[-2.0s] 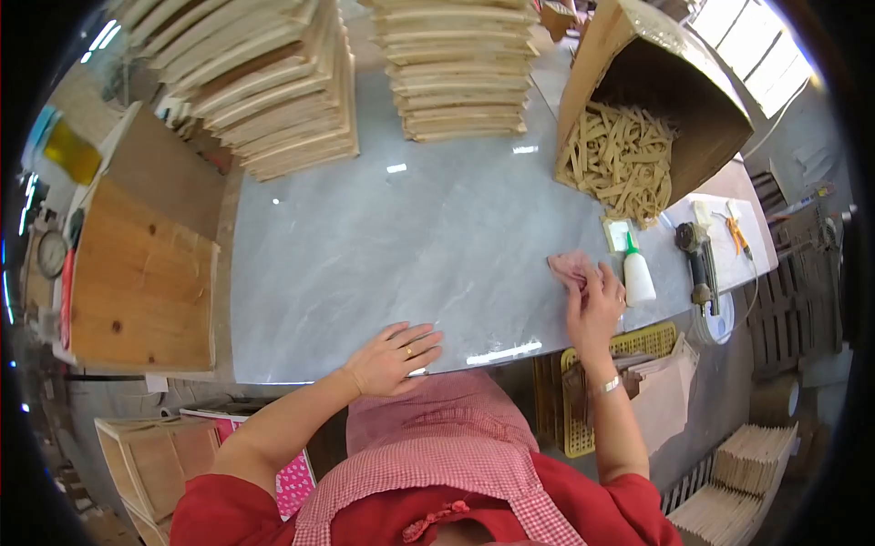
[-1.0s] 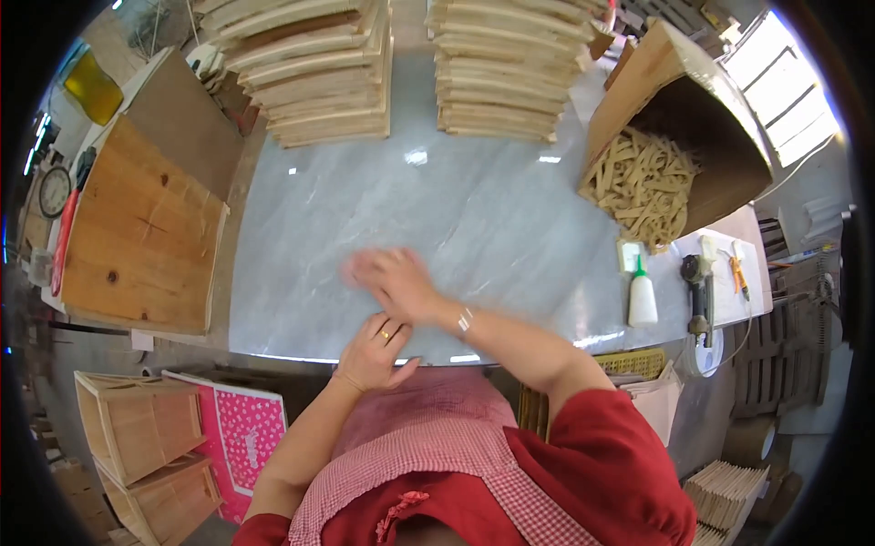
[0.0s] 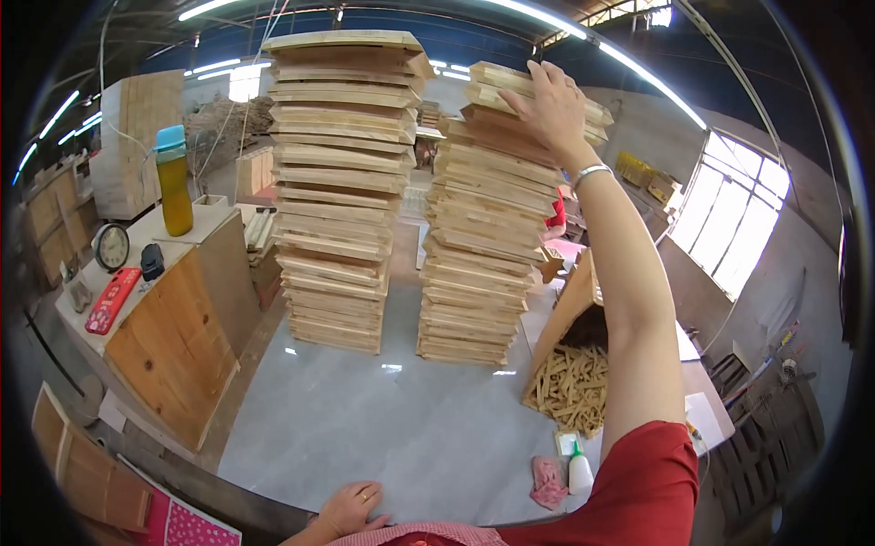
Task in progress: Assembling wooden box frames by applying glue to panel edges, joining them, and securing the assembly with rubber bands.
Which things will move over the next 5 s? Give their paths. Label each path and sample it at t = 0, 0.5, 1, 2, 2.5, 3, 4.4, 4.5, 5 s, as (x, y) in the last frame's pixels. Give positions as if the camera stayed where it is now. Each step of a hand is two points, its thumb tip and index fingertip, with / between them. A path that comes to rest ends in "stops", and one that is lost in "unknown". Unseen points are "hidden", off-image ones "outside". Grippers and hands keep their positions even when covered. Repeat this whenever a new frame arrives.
tapered wooden panel with corner knots: (526, 86) (520, 68) (543, 85) (425, 460) (381, 493) (369, 486) (446, 490) stops
tapered wooden panel with dark knots: hidden hidden (547, 106) (326, 510) (305, 526) (305, 482) (367, 478) (368, 478) (376, 457)
left hand: (387, 516)/(381, 496) (388, 517)/(381, 496) (385, 514)/(379, 495) (352, 505)/(365, 490) (315, 521)/(323, 508) (315, 536)/(319, 530) outside/(363, 541) outside/(364, 537) (322, 493)/(321, 478)
right hand: (505, 89)/(531, 60) (509, 44)/(535, 57) (580, 106)/(581, 69) outside/(385, 529) outside/(358, 544) (409, 411)/(417, 399) (491, 485)/(494, 475) (486, 488)/(489, 477) (500, 467)/(501, 456)

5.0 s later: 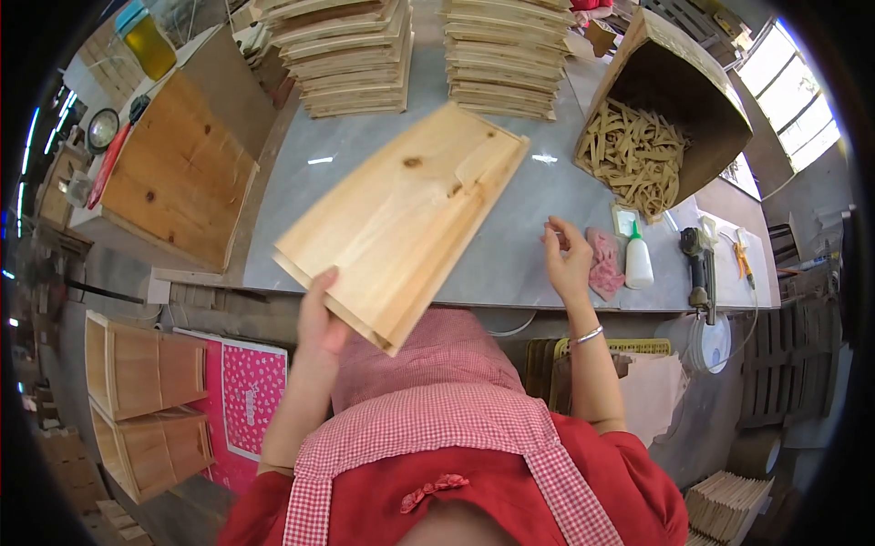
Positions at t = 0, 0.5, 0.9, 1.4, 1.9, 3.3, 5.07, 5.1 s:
tapered wooden panel with dark knots: (406, 222) (432, 214) (419, 220) (411, 228) (414, 223) (450, 262) stops
left hand: (335, 266)/(341, 252) (362, 314)/(349, 301) (392, 320)/(379, 306) (389, 327)/(360, 311) (256, 198)/(240, 176) unknown
right hand: (548, 232)/(550, 219) (519, 154)/(524, 143) (471, 142)/(484, 135) (465, 156)/(477, 146) (466, 157)/(476, 146) (469, 163)/(477, 148) (419, 162)/(431, 151) (416, 161)/(429, 151)

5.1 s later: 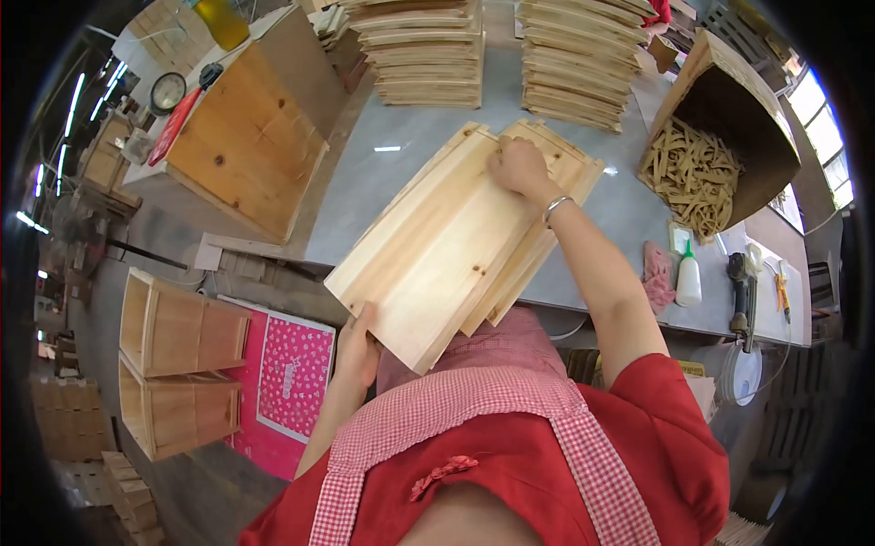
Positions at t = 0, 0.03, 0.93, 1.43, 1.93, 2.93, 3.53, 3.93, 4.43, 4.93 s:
tapered pale wooden panel: (431, 246) (429, 248) (492, 257) (385, 179) (496, 265) (475, 258) (467, 261) (476, 261) (485, 257) (503, 241)
tapered wooden panel with cross brace and large knots: (390, 216) (388, 218) (423, 237) (399, 170) (451, 234) (397, 237) (417, 229) (417, 234) (416, 233) (435, 227)
left hand: (367, 301)/(370, 295) (368, 305)/(370, 298) (377, 349)/(389, 312) (350, 262)/(337, 239) (377, 284)/(384, 272) (346, 303)/(350, 293) unknown
right hand: (493, 159)/(504, 149) (490, 158)/(503, 149) (567, 200)/(569, 185) (559, 210)/(566, 191) (579, 193)/(585, 179) (508, 159)/(522, 155) (516, 158)/(523, 159) (520, 160)/(528, 163) (522, 160)/(531, 163) (526, 161)/(531, 155)

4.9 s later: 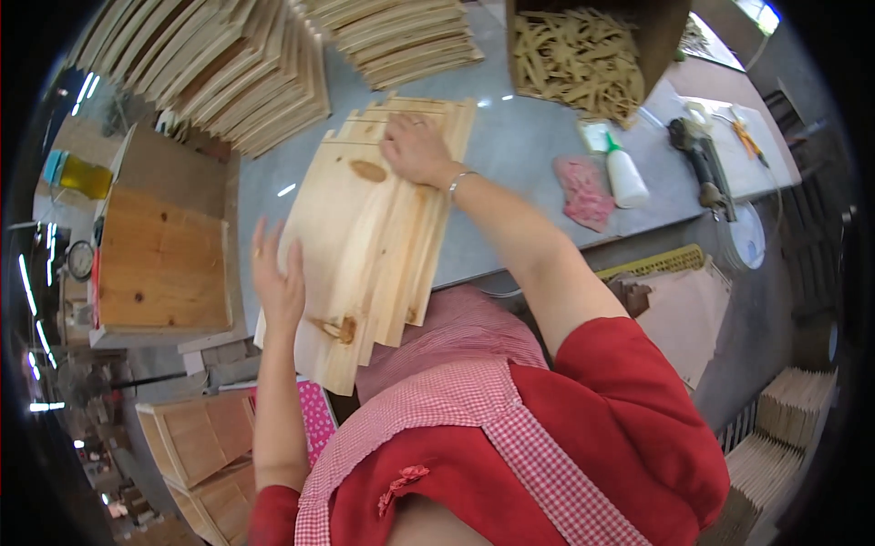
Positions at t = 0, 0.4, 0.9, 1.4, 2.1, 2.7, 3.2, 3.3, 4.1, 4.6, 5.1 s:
white glue bottle with green nozzle: (625, 176) (623, 169) (582, 107) (431, 85) (487, 85) (453, 94) (393, 105) (383, 106) (370, 120) (420, 128) (479, 137)
left hand: (295, 249)/(280, 226) (363, 192)/(353, 171) stops
right hand: (386, 145)/(391, 135) (616, 172)/(652, 166) (593, 115)/(608, 111) (421, 85)/(443, 67) (477, 84)/(490, 67) (448, 93)/(459, 72) (388, 103)/(407, 86) (376, 105)/(392, 85) (361, 117)/(379, 97) (416, 131)/(421, 103) (483, 129)/(497, 127)

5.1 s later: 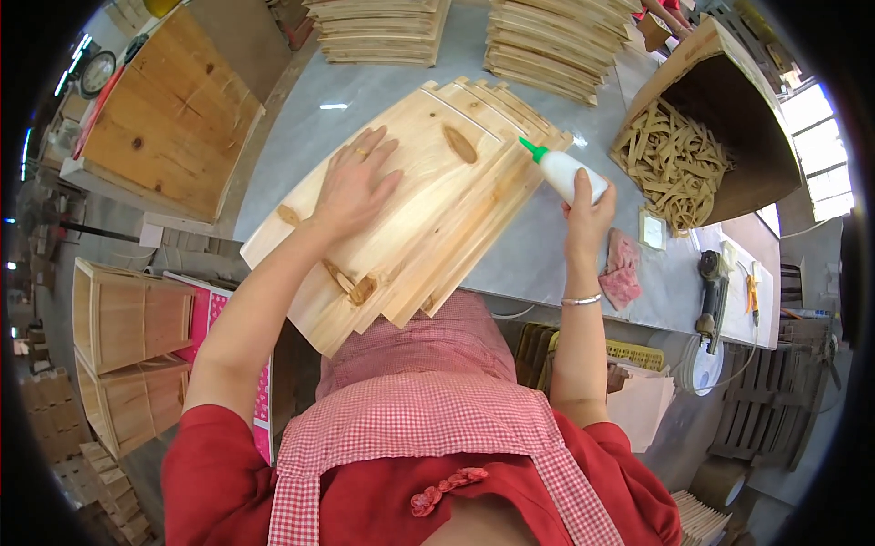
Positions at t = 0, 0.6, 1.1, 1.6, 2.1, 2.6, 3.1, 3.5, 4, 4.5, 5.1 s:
white glue bottle with green nozzle: (567, 175) (532, 206) (438, 319) (383, 355) (576, 199) (572, 179) (476, 299) (441, 327) (570, 222) (589, 167) (527, 269)
tapered pale wooden panel: (436, 231) (436, 231) (436, 231) (436, 231) (436, 231) (436, 231) (436, 231) (436, 231) (422, 222) (421, 222) (413, 233)
tapered wooden panel with cross brace and large knots: (372, 214) (372, 214) (372, 214) (372, 214) (372, 214) (365, 205) (362, 204) (365, 206) (363, 200) (354, 201) (356, 209)
left hand: (395, 176)/(394, 145) (383, 189)/(380, 159) (388, 184)/(384, 154) (389, 183)/(385, 154) (254, 290)/(266, 288) (269, 278)/(277, 271) (271, 274)/(279, 267) (272, 270)/(284, 266) (273, 311)/(292, 305) (280, 325)/(299, 324) (295, 307)/(313, 302)
right hand: (580, 173)/(587, 177) (545, 205)/(556, 203) (445, 320)/(465, 297) (392, 359)/(402, 328) (594, 203)/(593, 205) (582, 177)/(591, 183) (485, 301)/(503, 284) (443, 334)/(462, 309) (583, 228)/(589, 223) (595, 167)/(612, 174) (536, 269)/(555, 258)

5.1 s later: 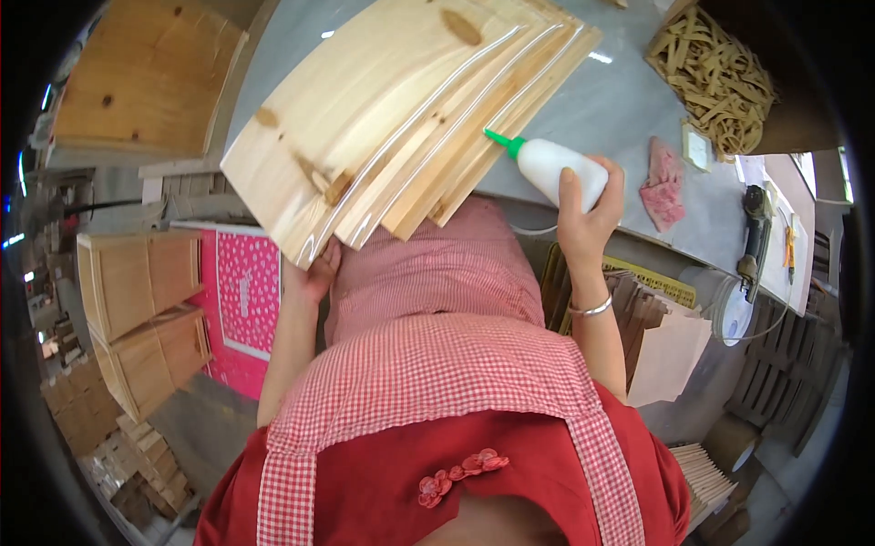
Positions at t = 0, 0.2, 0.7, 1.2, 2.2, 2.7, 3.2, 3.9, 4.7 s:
white glue bottle with green nozzle: (556, 171) (496, 237) (456, 267) (658, 127) (645, 85) (526, 245) (547, 236) (704, 198) (722, 276)
tapered wooden panel with dark knots: (472, 136) (472, 136) (472, 136) (478, 114) (468, 104) (458, 119) (463, 121) (483, 113) (483, 113)
tapered pale wooden panel: (425, 141) (428, 141) (426, 141) (436, 115) (417, 107) (404, 122) (408, 121) (433, 115) (428, 73)
tapered wooden panel with cross brace and large knots: (360, 120) (358, 116) (359, 114) (360, 103) (352, 101) (341, 101) (343, 100) (356, 102) (274, 40)
left hand: (297, 232)/(317, 224) (306, 226)/(326, 219) (321, 211)/(345, 202) (342, 194)/(383, 180) (324, 191)/(368, 172) (335, 181)/(380, 165) (338, 186)/(380, 169) (278, 203)/(310, 180) (186, 209)/(204, 155)
right hand: (567, 171)/(590, 159) (510, 240)/(534, 214) (475, 267)/(495, 234) (664, 143)/(664, 139) (643, 89)/(666, 87) (537, 242)/(562, 207) (550, 237)/(571, 208) (704, 207)/(718, 215) (317, 176)/(316, 139)

